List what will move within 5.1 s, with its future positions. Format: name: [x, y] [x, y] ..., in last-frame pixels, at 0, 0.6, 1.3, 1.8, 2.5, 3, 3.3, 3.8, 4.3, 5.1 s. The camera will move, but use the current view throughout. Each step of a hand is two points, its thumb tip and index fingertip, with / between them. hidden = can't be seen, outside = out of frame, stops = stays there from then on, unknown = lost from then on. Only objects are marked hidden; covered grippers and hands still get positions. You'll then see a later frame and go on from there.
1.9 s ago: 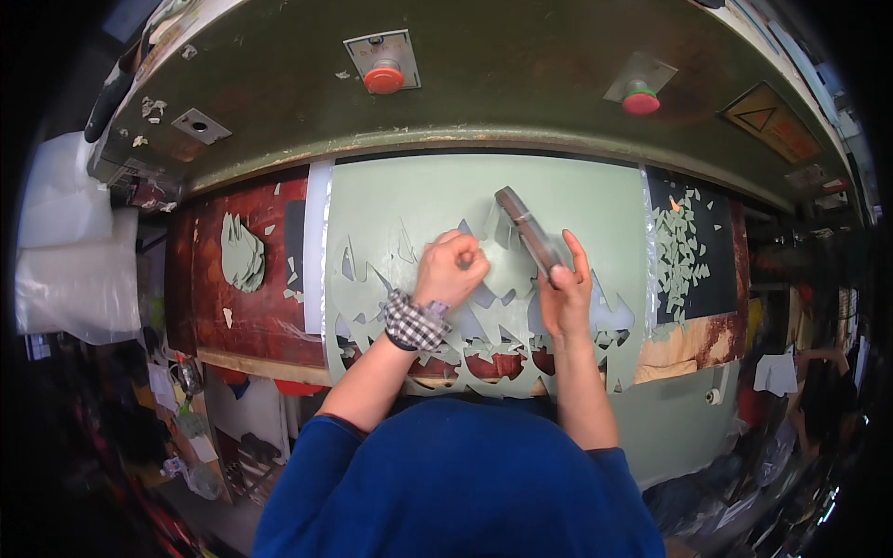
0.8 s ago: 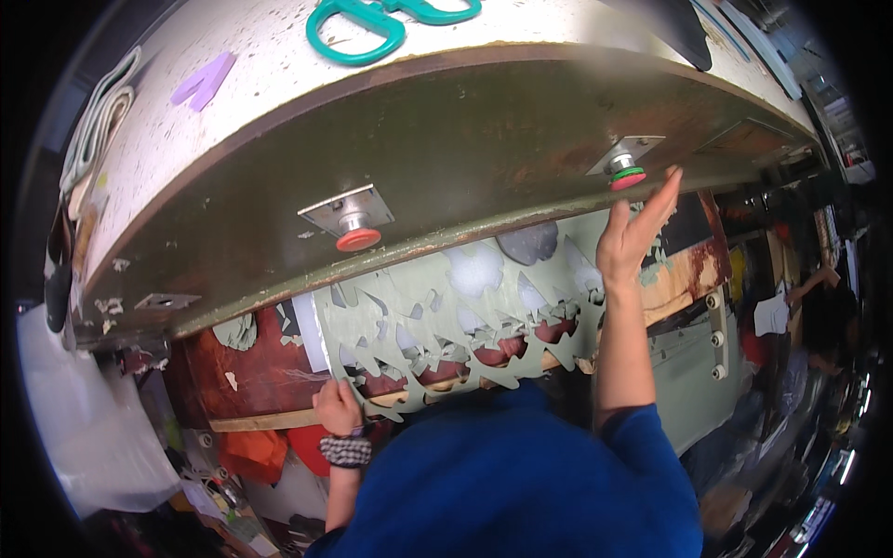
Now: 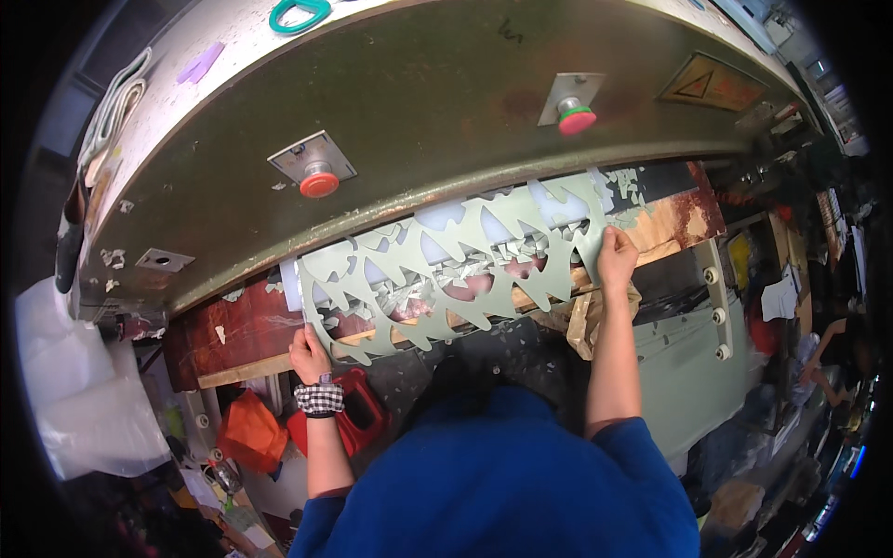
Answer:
dark metal cutting die: [500, 228] [506, 258] [652, 262] [637, 251] [560, 189] [555, 201] [552, 206] [547, 216] [658, 253] [598, 252]
pale green sheet with cutouts: [453, 258] [465, 265] [465, 265] [465, 265] [444, 261] [430, 275] [441, 266] [435, 266] [460, 275] [460, 275]
red-brown wooden sliding board: [248, 332] [260, 367] [260, 367] [260, 367] [243, 343] [232, 333] [234, 329] [236, 356] [267, 386] [267, 386]
green cut piece: hidden hidden hidden hidden hidden hidden hidden hidden [656, 251] [488, 316]
small bunch of green cut pieces: [384, 282] [384, 282] [384, 282] [392, 267] hidden hidden hidden hidden [414, 331] [414, 331]
left hand: [307, 328]/[313, 341] [318, 322]/[314, 314] [496, 265]/[493, 266] [369, 269]/[357, 265] [309, 337]/[311, 340] [298, 311]/[300, 324] [301, 319]/[304, 326] [296, 356]/[308, 361] [353, 324]/[347, 313] [472, 332]/[477, 323]
right hand: [606, 233]/[603, 230] [497, 278]/[526, 219] [672, 273]/[652, 236] [628, 277]/[650, 238] [598, 166]/[644, 145] [552, 186]/[611, 158] [585, 221]/[592, 219] [557, 243]/[584, 205] [677, 262]/[659, 235] [593, 269]/[610, 245]

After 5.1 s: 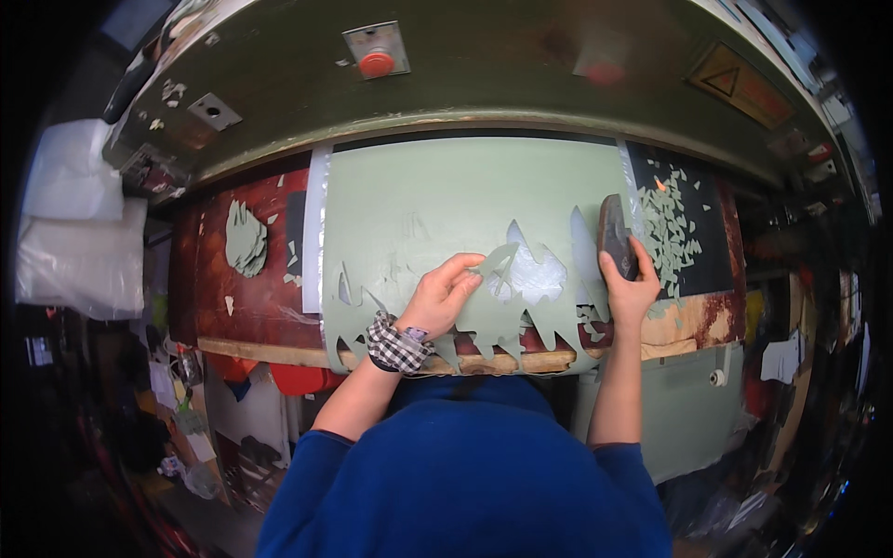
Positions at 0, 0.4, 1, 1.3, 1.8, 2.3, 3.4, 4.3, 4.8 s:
green cut piece: [494, 265] [419, 293] [437, 257] [376, 223] hidden hidden hidden hidden hidden
small bunch of green cut pieces: [416, 251] [416, 251] [416, 251] [416, 251] [410, 272] [399, 279] [357, 320] [255, 294] hidden
green cut piece: hidden hidden hidden hidden hidden hidden hidden [349, 311] [354, 289]
left hand: [475, 276]/[481, 271] [393, 269]/[394, 259] [447, 281]/[430, 243] [368, 233]/[363, 213] [427, 279]/[421, 251] [419, 308]/[421, 280] [335, 302]/[371, 294] [267, 303]/[275, 284] [356, 318]/[355, 286]
right hand: [608, 256]/[627, 238] [524, 285]/[532, 265] [486, 252]/[477, 240] [484, 280]/[479, 263] [476, 286]/[472, 270] [448, 308]/[444, 303] [405, 343]/[429, 358] [431, 351]/[438, 336] [415, 332]/[417, 331]

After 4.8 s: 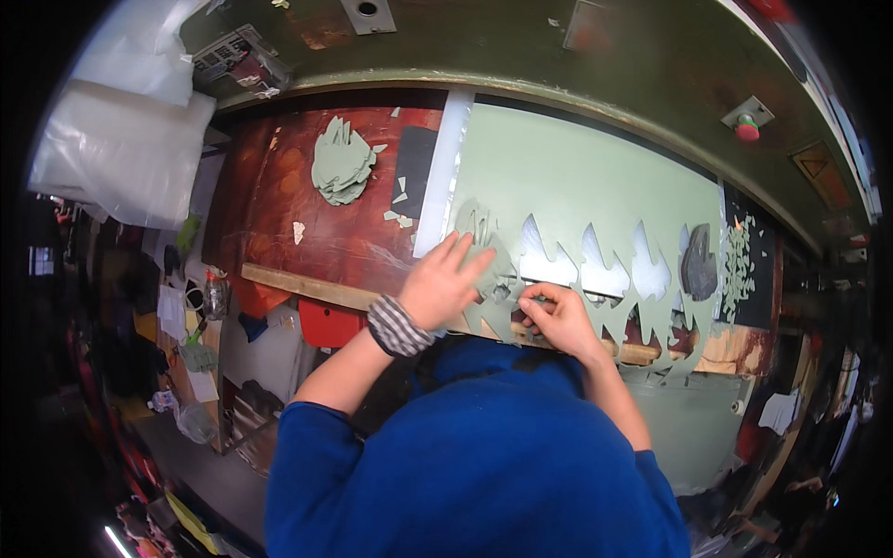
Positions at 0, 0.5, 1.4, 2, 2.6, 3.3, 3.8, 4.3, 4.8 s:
stack of green cut pieces: [343, 163] [343, 163] [376, 156] [354, 188] [363, 224] [362, 228] [359, 233] [302, 233] [268, 223]
green cut piece: [481, 244] [290, 171] hidden hidden hidden hidden hidden hidden hidden
left hand: [466, 276]/[477, 242] [289, 190]/[284, 174] [376, 157]/[341, 158] [362, 219]/[329, 161] [378, 257]/[330, 216] [366, 252]/[326, 207] [369, 249]/[323, 202] [273, 227]/[269, 228] [295, 208]/[276, 192]
right hand: [524, 303]/[522, 302] [577, 303]/[572, 302] [547, 284]/[542, 282] [466, 230]/[462, 191] [387, 244]/[352, 180] [382, 243]/[353, 176] [375, 250]/[346, 188] [497, 216]/[515, 164] [622, 264]/[629, 245]

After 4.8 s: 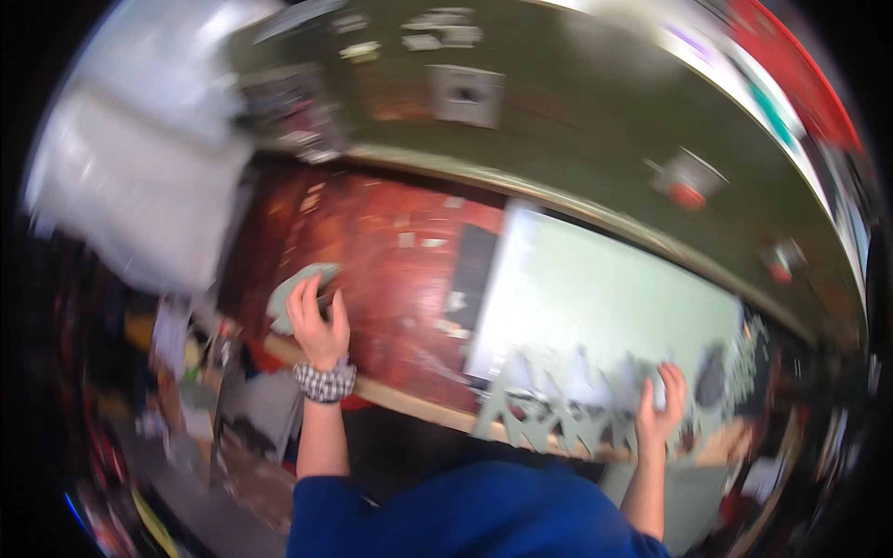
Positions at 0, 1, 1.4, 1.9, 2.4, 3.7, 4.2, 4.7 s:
dark metal cutting die: [712, 378] [719, 365] [730, 412] [589, 298] [548, 302] [513, 233] [536, 308] [565, 306]
pale green sheet with cutouts: [607, 335] [607, 335] [607, 335] [607, 335] [607, 335] [638, 318] [635, 345] [635, 345]
red-brown wooden sliding board: [374, 286] [374, 286] [374, 286] [374, 286] [374, 286] [441, 237] [382, 297] [382, 297]
left hand: [339, 295]/[319, 275] [506, 301]/[514, 279] [475, 313]/[474, 289] [540, 383]/[542, 369] [512, 328]/[516, 304] [459, 301]/[446, 300] [506, 341]/[510, 322] [567, 315]/[557, 313]
right hand: [649, 383]/[659, 368] [721, 397]/[722, 378] [741, 434]/[732, 404] [582, 333]/[616, 299] [538, 337]/[584, 289] [705, 361]/[718, 364] [539, 346]/[583, 298] [574, 347]/[611, 295]

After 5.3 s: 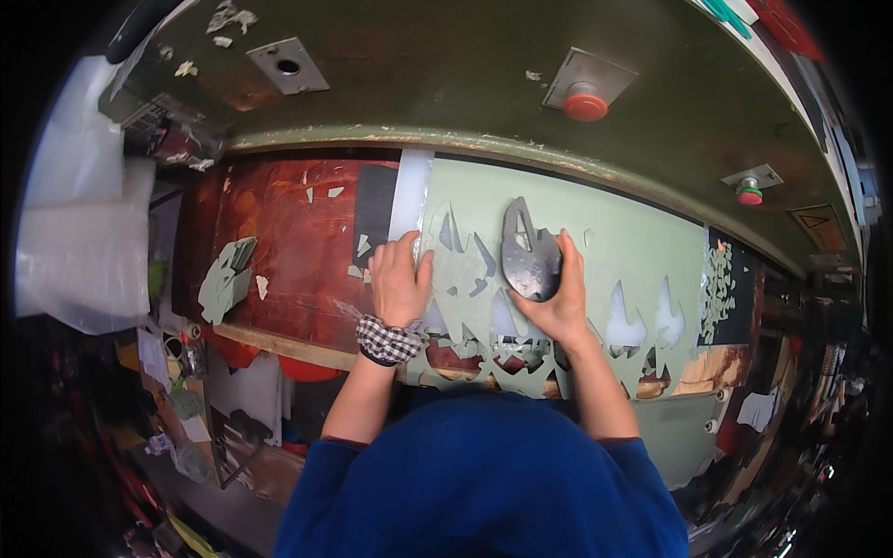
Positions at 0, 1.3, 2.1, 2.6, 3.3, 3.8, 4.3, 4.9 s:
dark metal cutting die: [530, 254] [520, 201] [545, 257] [665, 332] [578, 227] hidden hidden [559, 267]
pale green sheet with cutouts: [565, 279] [558, 245] [549, 283] [549, 283] [549, 283] [525, 231] [551, 238] [549, 282]
red-brown wooden sliding board: [297, 272] [311, 227] [298, 280] [298, 280] [300, 237] [314, 186] [355, 178] [361, 260]
left hand: [426, 256]/[416, 235] [396, 272]/[390, 289] [514, 261]/[511, 261] [559, 253]/[554, 213] [364, 276]/[357, 258] [383, 220]/[378, 230] [366, 238]/[366, 247] [315, 292]/[325, 282]
right hand: [518, 290]/[567, 230] [695, 302]/[706, 300] [553, 298]/[586, 251] [689, 355]/[670, 320] [570, 253]/[630, 196] [688, 179]/[748, 200] [670, 289]/[676, 287] [609, 339]/[617, 344]

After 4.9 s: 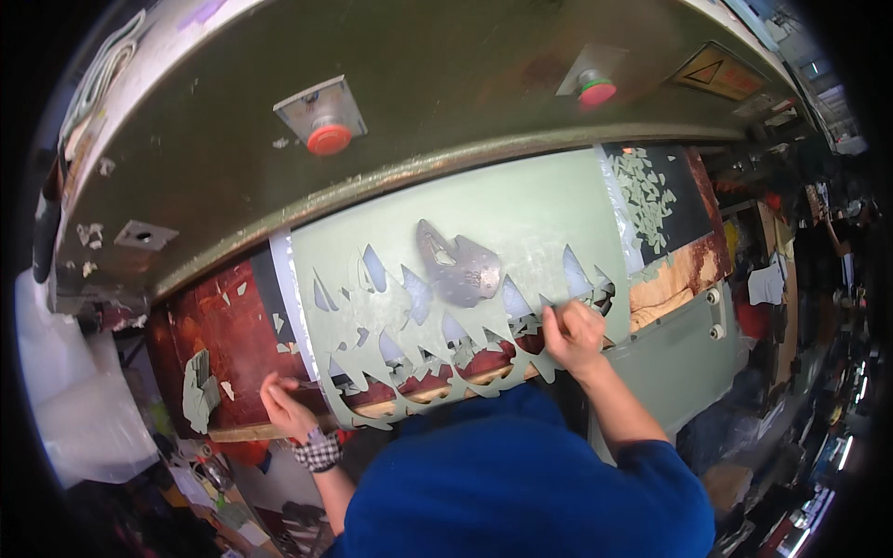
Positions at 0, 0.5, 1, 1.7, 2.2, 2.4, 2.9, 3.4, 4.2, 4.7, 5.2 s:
dark metal cutting die: [459, 266] [483, 279] [623, 261] [499, 210] [499, 210] [499, 210] [499, 210] [534, 266] [671, 259] [562, 211] hidden
pale green sheet with cutouts: [458, 279] [458, 279] [458, 279] [452, 275] [422, 277] [440, 259] [439, 273] [455, 281] [455, 281] [455, 281] [426, 286]
red-brown wooden sliding board: [237, 360] [237, 360] [237, 360] [226, 340] [222, 308] [219, 297] [234, 350] [244, 374] [244, 374] [244, 374] [227, 332]
green cut piece: hidden [456, 301] [462, 291] [432, 237] [432, 237] [432, 237] [432, 237] hidden hidden hidden hidden
left hand: [271, 383]/[275, 370] [447, 311]/[443, 308] [444, 292]/[435, 280] [300, 353]/[284, 343] [286, 308]/[293, 325] [288, 312]/[295, 327] [297, 363]/[313, 374] [495, 299]/[481, 286] [483, 251]/[459, 215] [449, 304]/[457, 290] [289, 316]/[281, 320]
right hand: [541, 311]/[550, 312] [481, 317]/[518, 243] [655, 271]/[637, 244] [528, 188]/[590, 135] [548, 140]/[610, 113] [596, 211]/[598, 215] [563, 247]/[598, 211] [531, 301]/[567, 229] [695, 272]/[677, 248] [556, 249]/[582, 186] [546, 102]/[623, 84]

